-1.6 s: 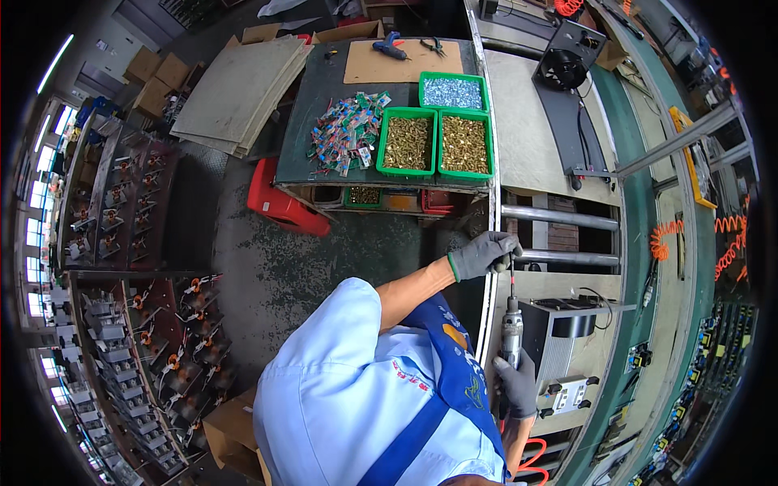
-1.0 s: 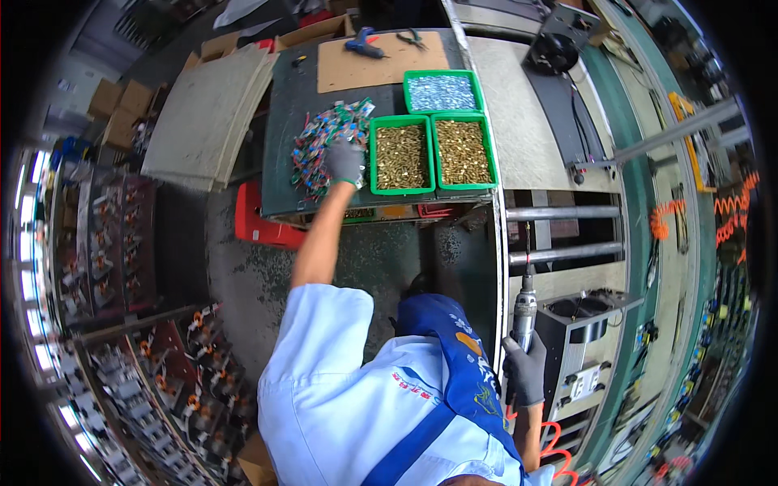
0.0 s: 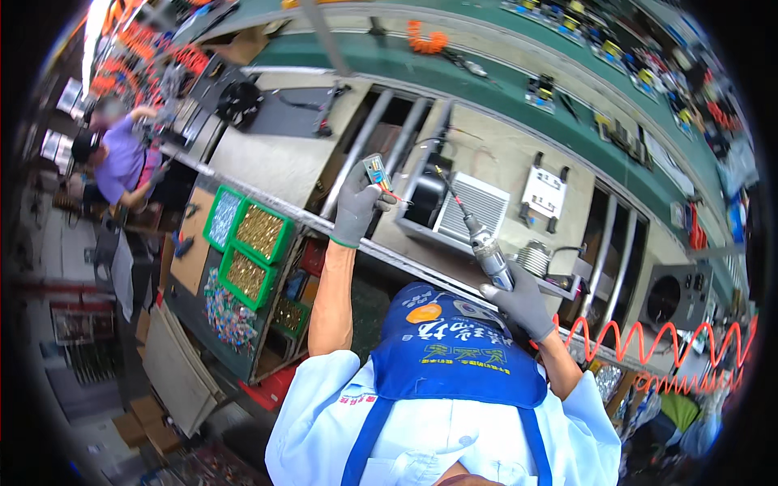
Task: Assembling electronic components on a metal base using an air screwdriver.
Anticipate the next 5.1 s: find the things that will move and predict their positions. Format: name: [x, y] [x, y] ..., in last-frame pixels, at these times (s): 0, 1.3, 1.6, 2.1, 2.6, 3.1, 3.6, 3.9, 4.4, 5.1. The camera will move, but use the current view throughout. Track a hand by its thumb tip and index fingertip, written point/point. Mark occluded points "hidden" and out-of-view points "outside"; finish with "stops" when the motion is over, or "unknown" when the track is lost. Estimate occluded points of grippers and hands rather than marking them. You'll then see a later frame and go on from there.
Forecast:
silver air screwdriver with orange coiled hose: [489, 255] [575, 213] [570, 202] [554, 168] [550, 166] [554, 165] [577, 242] [533, 250] [456, 257] [394, 278]
small circuit board with wires: [376, 171] [523, 217] [521, 229] [521, 228] [521, 227] [522, 226] hidden hidden hidden hidden
left hand: [374, 189]/[375, 160] [522, 191]/[517, 177] [524, 202]/[521, 197] [526, 208]/[524, 203] [527, 206]/[525, 204] [525, 202]/[524, 194] [441, 214]/[441, 201] [345, 249]/[340, 244] [271, 278]/[264, 272] [276, 280]/[276, 273]
right hand: [484, 291]/[494, 273] [580, 232]/[587, 228] [581, 215]/[584, 211] [569, 176]/[570, 175] [563, 170]/[565, 167] [575, 180]/[577, 176] [570, 259]/[574, 251] [524, 268]/[526, 267] [447, 281]/[456, 276] [388, 306]/[396, 293]

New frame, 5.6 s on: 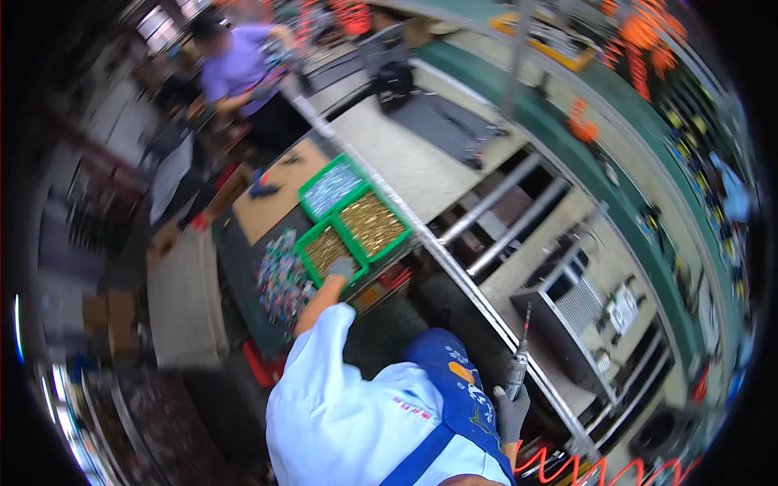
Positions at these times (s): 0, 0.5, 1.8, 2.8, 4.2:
silver air screwdriver with orange coiled hose: [517, 374] [505, 366] [510, 397] [511, 427] [522, 427]
small circuit board with wires: hidden [607, 325] [607, 325] [607, 325] [587, 323]
left hand: [350, 267]/[349, 266] [344, 261]/[337, 256] [397, 262]/[398, 254] [524, 320]/[525, 324] [632, 300]/[626, 290]
right hand: [497, 388]/[504, 385] [489, 386]/[500, 381] [490, 412]/[500, 410] [491, 436]/[499, 435] [507, 421]/[506, 427]

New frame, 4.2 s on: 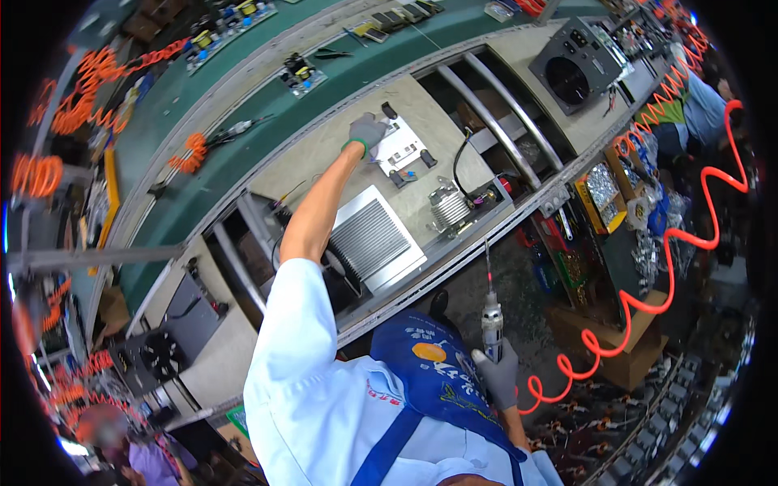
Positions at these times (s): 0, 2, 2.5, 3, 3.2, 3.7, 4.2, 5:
silver air screwdriver with orange coiled hose: [492, 330] [428, 355] [436, 361] [436, 346] [438, 332] [445, 309] [441, 311] [431, 322]
small circuit board with wires: [406, 176] [385, 265] [402, 278] [402, 268] hidden hidden hidden hidden
white plate with black brackets: [396, 146] [368, 229] [380, 236] [380, 235] [360, 251] stops
left hand: [387, 120]/[374, 123] [364, 163]/[361, 180] [372, 178]/[371, 194] [378, 175]/[360, 176] [340, 227]/[320, 214] [268, 411]/[265, 414] [272, 413]/[273, 414] [375, 305]/[375, 300]
right hand: [476, 354]/[486, 349] [427, 378]/[438, 363] [428, 382]/[440, 370] [431, 368]/[439, 359] [434, 354]/[441, 349] [443, 328]/[449, 325] [442, 330]/[448, 327] [428, 343]/[437, 337]

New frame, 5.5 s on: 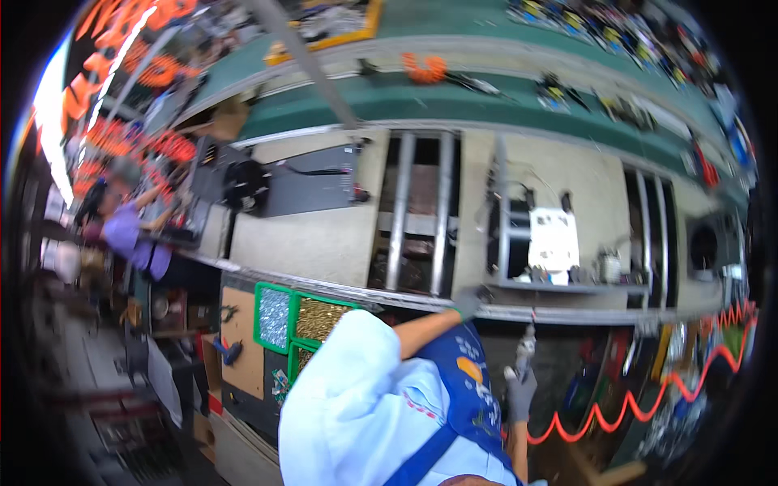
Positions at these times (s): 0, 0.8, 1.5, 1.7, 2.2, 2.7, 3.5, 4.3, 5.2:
silver air screwdriver with orange coiled hose: [525, 352] [513, 370] [506, 374] [508, 368] [513, 353] [519, 348] [513, 348] [519, 351] [521, 395]
left hand: [482, 297]/[483, 291] [572, 195]/[567, 199] [579, 204]/[573, 202] [571, 237]/[567, 233] [523, 277]/[521, 269] [528, 283]/[527, 276] [526, 284]/[525, 272] [525, 288]/[522, 281] [535, 315]/[535, 319]
right hand: [507, 370]/[513, 373] [496, 383]/[507, 384] [491, 379]/[502, 381] [493, 376]/[503, 378] [495, 368]/[503, 368] [504, 364]/[509, 366] [496, 365]/[501, 367] [500, 367]/[509, 364] [502, 409]/[509, 410]

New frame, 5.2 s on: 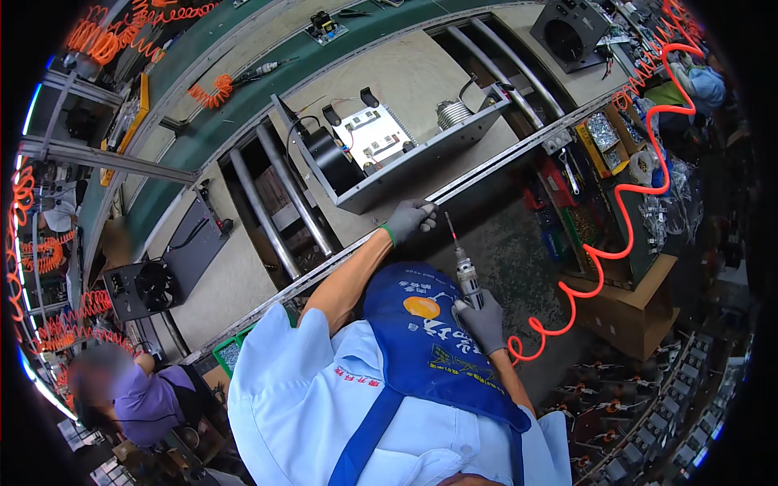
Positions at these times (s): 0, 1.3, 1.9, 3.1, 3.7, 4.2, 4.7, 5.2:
silver air screwdriver with orange coiled hose: [468, 279] [466, 248] [463, 241] [462, 231] [465, 220] [459, 226] [456, 230] [465, 234]
left hand: [430, 205]/[434, 208] [456, 140]/[431, 148] [457, 155]/[445, 157] [397, 234]/[397, 232] [401, 218]/[404, 212] [415, 150]/[416, 148] [420, 161]/[417, 162] [430, 169]/[425, 166]
right hand: [459, 304]/[470, 300] [460, 272]/[469, 266] [459, 264]/[468, 258] [455, 256]/[464, 252] [462, 244]/[468, 241] [453, 250]/[463, 248] [450, 252]/[464, 248] [459, 254]/[472, 252]

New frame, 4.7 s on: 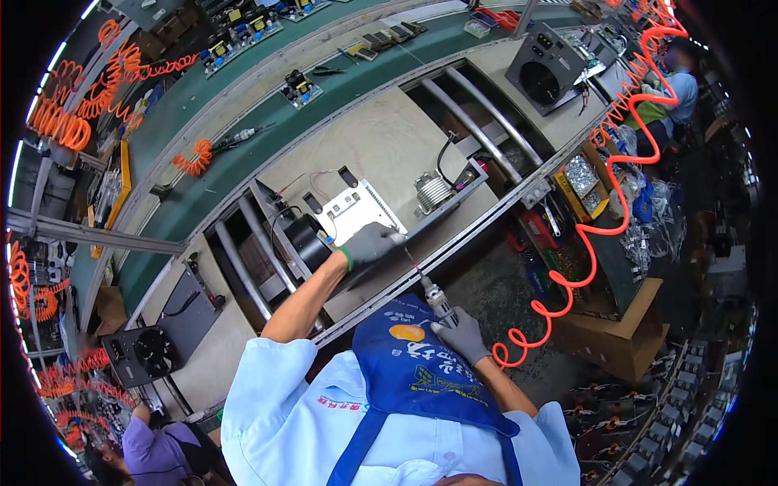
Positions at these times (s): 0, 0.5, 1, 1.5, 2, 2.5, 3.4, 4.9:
silver air screwdriver with orange coiled hose: [439, 304] [447, 306] [450, 309] [440, 302] [476, 309] [520, 245] hidden hidden
small circuit board with wires: [367, 257] [367, 257] [367, 257] [367, 257] [367, 257] [389, 278] hidden hidden
white plate with black brackets: [359, 216] [359, 216] [359, 216] [359, 216] [359, 216] [361, 245] [385, 288] [337, 257]
grey metal chassis with fan and heat sink: [367, 233] [367, 233] [367, 233] [367, 233] [357, 241] [375, 255] [398, 267] [347, 240]
left hand: [400, 242]/[397, 240] [410, 250]/[405, 245] [406, 254]/[401, 254] [400, 251]/[394, 243] [265, 191]/[259, 196] [244, 225]/[240, 224] [245, 285]/[253, 290] [383, 309]/[381, 311]
right hand: [434, 326]/[447, 319] [442, 326]/[455, 321] [444, 329]/[461, 326] [436, 325]/[451, 318] [476, 330]/[484, 323] [519, 243]/[531, 248] [473, 222]/[483, 224] [490, 208]/[492, 198]

